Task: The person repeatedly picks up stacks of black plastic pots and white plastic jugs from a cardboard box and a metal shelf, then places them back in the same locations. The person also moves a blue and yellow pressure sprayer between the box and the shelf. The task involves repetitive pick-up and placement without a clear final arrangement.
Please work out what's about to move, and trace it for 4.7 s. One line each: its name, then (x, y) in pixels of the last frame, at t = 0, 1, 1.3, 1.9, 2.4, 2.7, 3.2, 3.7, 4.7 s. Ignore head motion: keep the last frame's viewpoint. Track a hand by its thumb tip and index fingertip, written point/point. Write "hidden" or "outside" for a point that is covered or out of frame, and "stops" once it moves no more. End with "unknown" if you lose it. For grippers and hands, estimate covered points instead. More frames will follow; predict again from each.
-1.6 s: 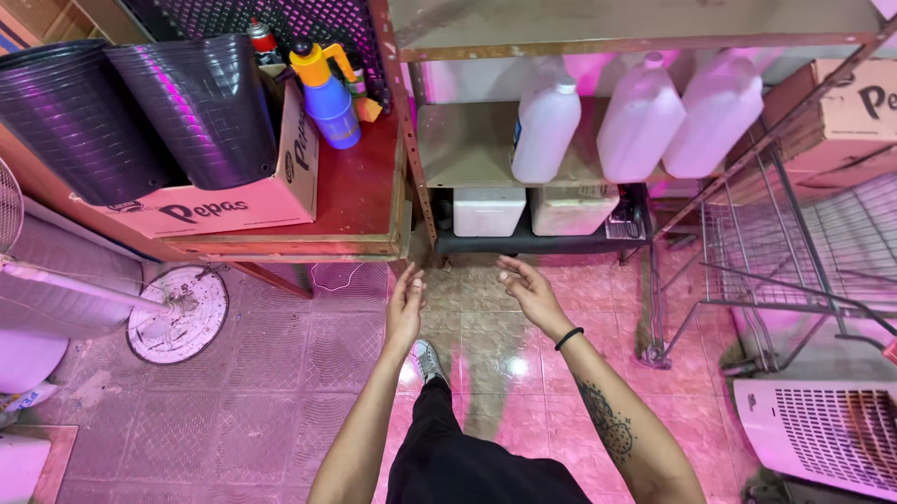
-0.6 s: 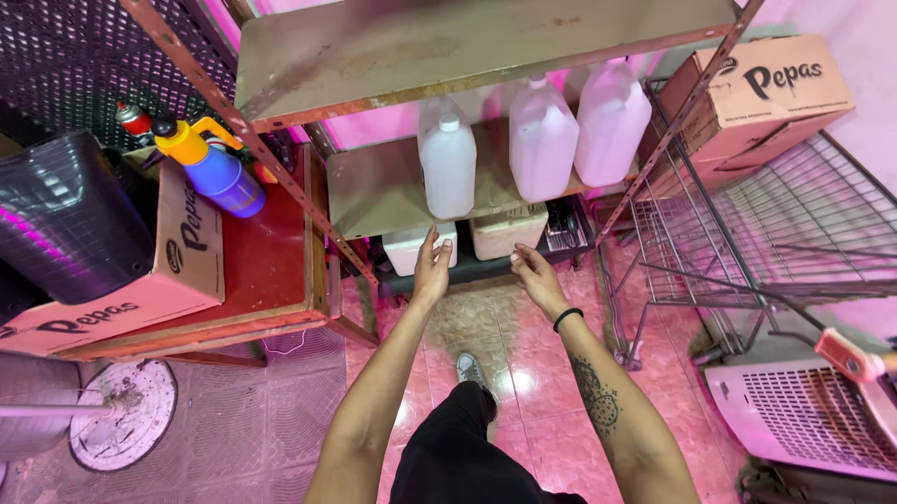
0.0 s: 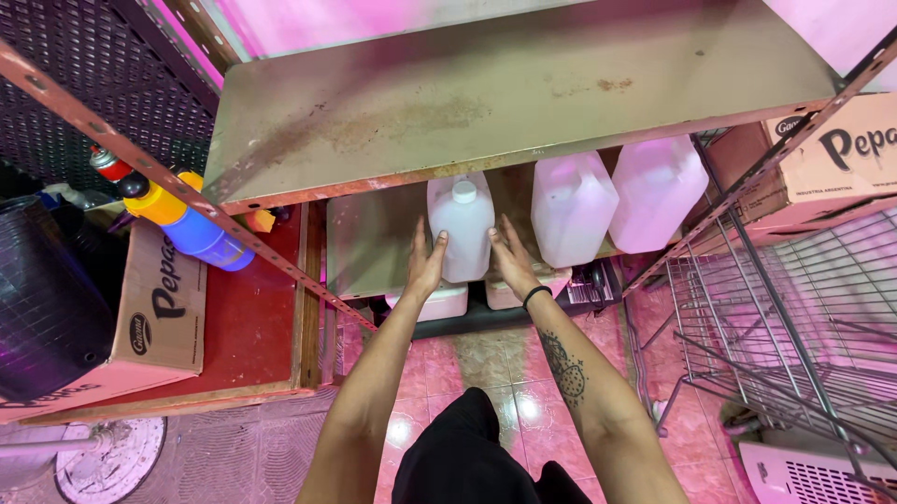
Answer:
white plastic jug: (461, 227) (463, 319) (399, 384) (257, 397) (239, 294) (243, 246) (239, 216) (222, 241) (222, 241)
left hand: (444, 230)/(420, 213) (435, 357)/(419, 321) (365, 448)/(346, 400) (222, 452)/(205, 417) (208, 324)/(207, 301) (217, 276)/(219, 258) (222, 243)/(225, 231) (188, 276)/(198, 265) outside/(388, 485)
right hand: (488, 226)/(501, 214) (492, 368)/(507, 330) (430, 442)/(447, 391) (271, 440)/(301, 387) (244, 322)/(279, 296) (249, 268)/(282, 251) (246, 233)/(280, 223) (243, 275)/(276, 258) outside/(562, 483)

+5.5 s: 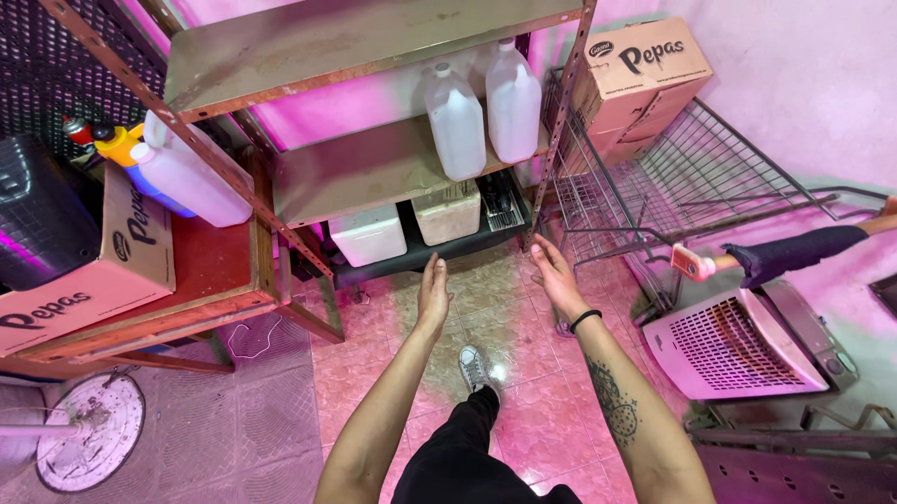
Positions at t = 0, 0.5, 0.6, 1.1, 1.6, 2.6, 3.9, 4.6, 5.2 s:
white plastic jug: (455, 125) (455, 125) (455, 125) (459, 121) (453, 148) (333, 279) (193, 224) (191, 232) (191, 232)
left hand: (441, 261)/(435, 253) (446, 169)/(438, 168) (447, 156)/(435, 155) (448, 121)/(433, 124) (437, 157)/(423, 147) (314, 322)/(289, 300) (170, 255)/(156, 248) (189, 312)/(182, 302) (362, 339)/(358, 319)
right hand: (533, 244)/(535, 232) (496, 151)/(499, 151) (492, 137)/(494, 137) (482, 106)/(487, 113) (475, 150)/(480, 140) (366, 297)/(372, 272) (189, 233)/(207, 213) (277, 266)/(287, 248) (463, 301)/(461, 284)

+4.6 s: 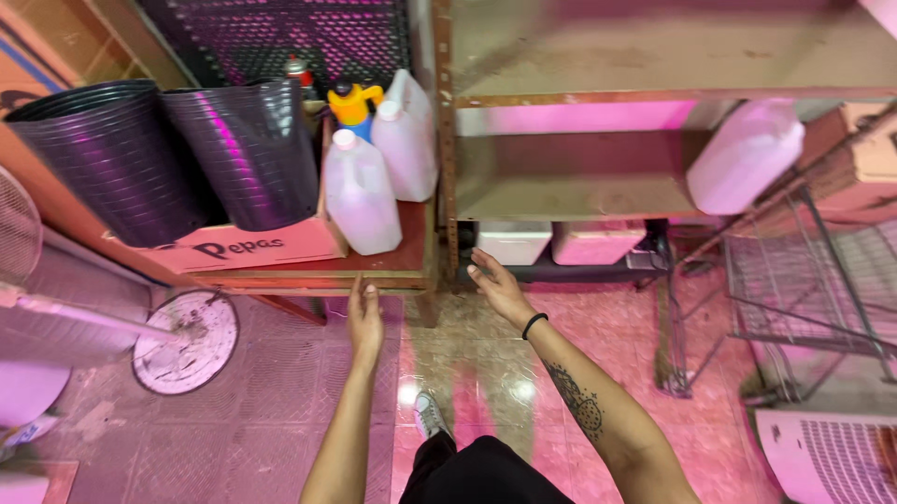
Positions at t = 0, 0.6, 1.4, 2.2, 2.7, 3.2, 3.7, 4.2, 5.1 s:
white plastic jug: (744, 158) (744, 158) (744, 158) (751, 156) (747, 155) (752, 191) (655, 290) (519, 283) (417, 223)
left hand: (369, 287)/(358, 271) (542, 369)/(534, 344) (711, 308)/(695, 291) (740, 164)/(708, 157) (736, 149)/(708, 145) (732, 207)/(703, 191) (635, 317)/(605, 286) (498, 313)/(477, 288) (379, 238)/(382, 222)
right hand: (468, 267)/(472, 247) (674, 368)/(662, 345) (860, 363)/(837, 343) (789, 173)/(782, 174) (787, 148)/(781, 148) (794, 205)/(787, 197) (693, 315)/(687, 291) (549, 308)/(555, 278) (419, 257)/(447, 235)

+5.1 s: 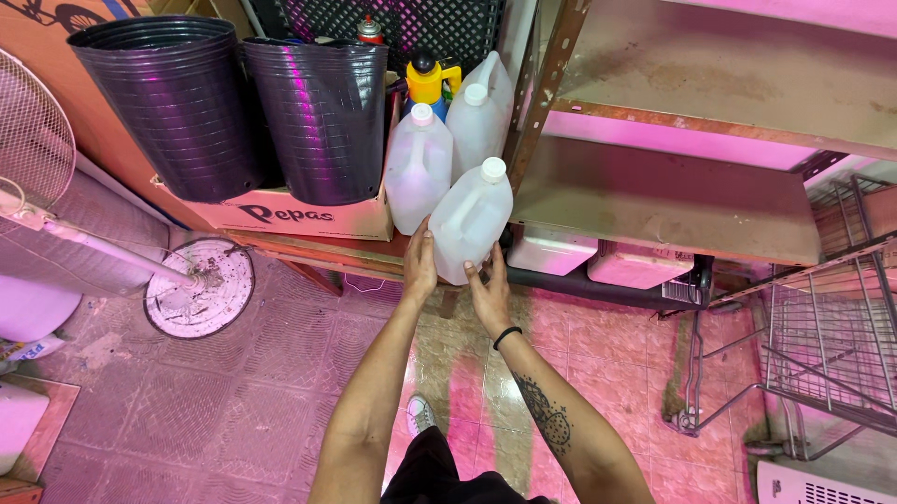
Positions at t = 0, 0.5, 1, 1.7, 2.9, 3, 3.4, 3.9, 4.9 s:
left hand: (426, 231)/(430, 213) (417, 228)/(421, 213) (392, 287)/(395, 264) (484, 467)/(472, 416) outside outside outside outside outside
right hand: (466, 260)/(497, 240) (469, 261)/(496, 240) (509, 291)/(523, 266) (722, 459)/(703, 422) outside outside outside outside outside

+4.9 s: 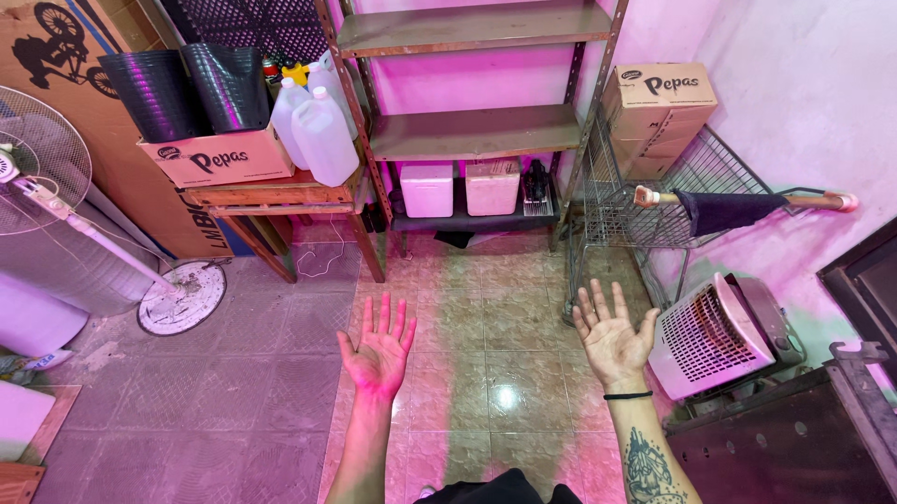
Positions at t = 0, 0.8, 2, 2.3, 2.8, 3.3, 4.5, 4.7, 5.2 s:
white plastic jug: (324, 139) (324, 139) (324, 139) (324, 139) (324, 139) (320, 148) (414, 127) stops
left hand: (335, 329)/(367, 297) (402, 340)/(392, 315) (304, 231)/(299, 219) (296, 199)/(292, 190) (283, 144)/(282, 147) (286, 144)/(290, 145) (403, 124)/(393, 125) (406, 116)/(396, 118) (391, 126)/(383, 127)
right hand: (661, 306)/(616, 282) (582, 321)/(578, 298) (392, 207)/(392, 198) (373, 186)/(374, 178) (345, 153)/(346, 145) (330, 160)/(339, 152) (422, 119)/(432, 121) (421, 109)/(431, 113) (426, 119)/(436, 126)

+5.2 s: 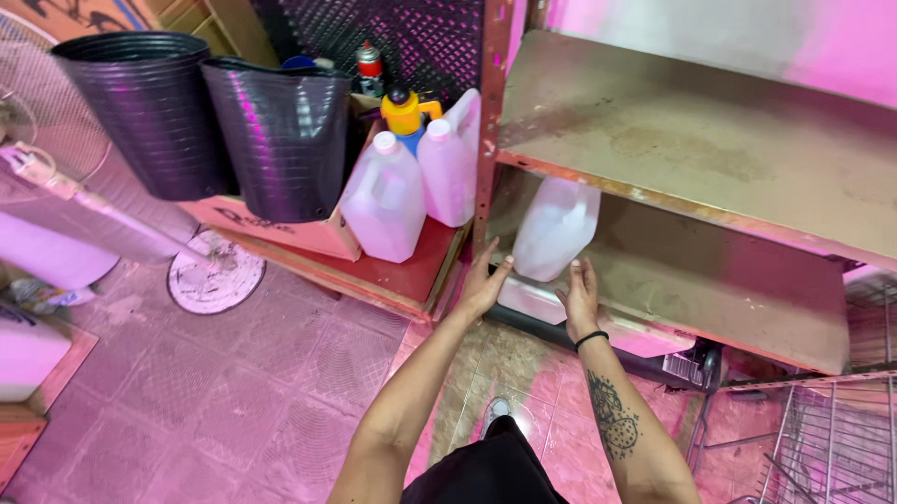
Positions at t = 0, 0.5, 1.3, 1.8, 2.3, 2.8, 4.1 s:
white plastic jug: (384, 200) (384, 200) (366, 201) (382, 243) (465, 338) (587, 337) (628, 255)
left hand: (513, 256)/(499, 235) (347, 280)/(336, 260) (330, 229)/(319, 217) (359, 263)/(352, 259) (432, 375)/(425, 339) (561, 359)/(551, 325) (569, 309)/(558, 289)
right hand: (575, 258)/(586, 256) (435, 293)/(449, 279) (383, 219)/(399, 214) (403, 256)/(412, 249) (491, 384)/(503, 361) (618, 382)/(626, 366) (614, 325)/(628, 315)

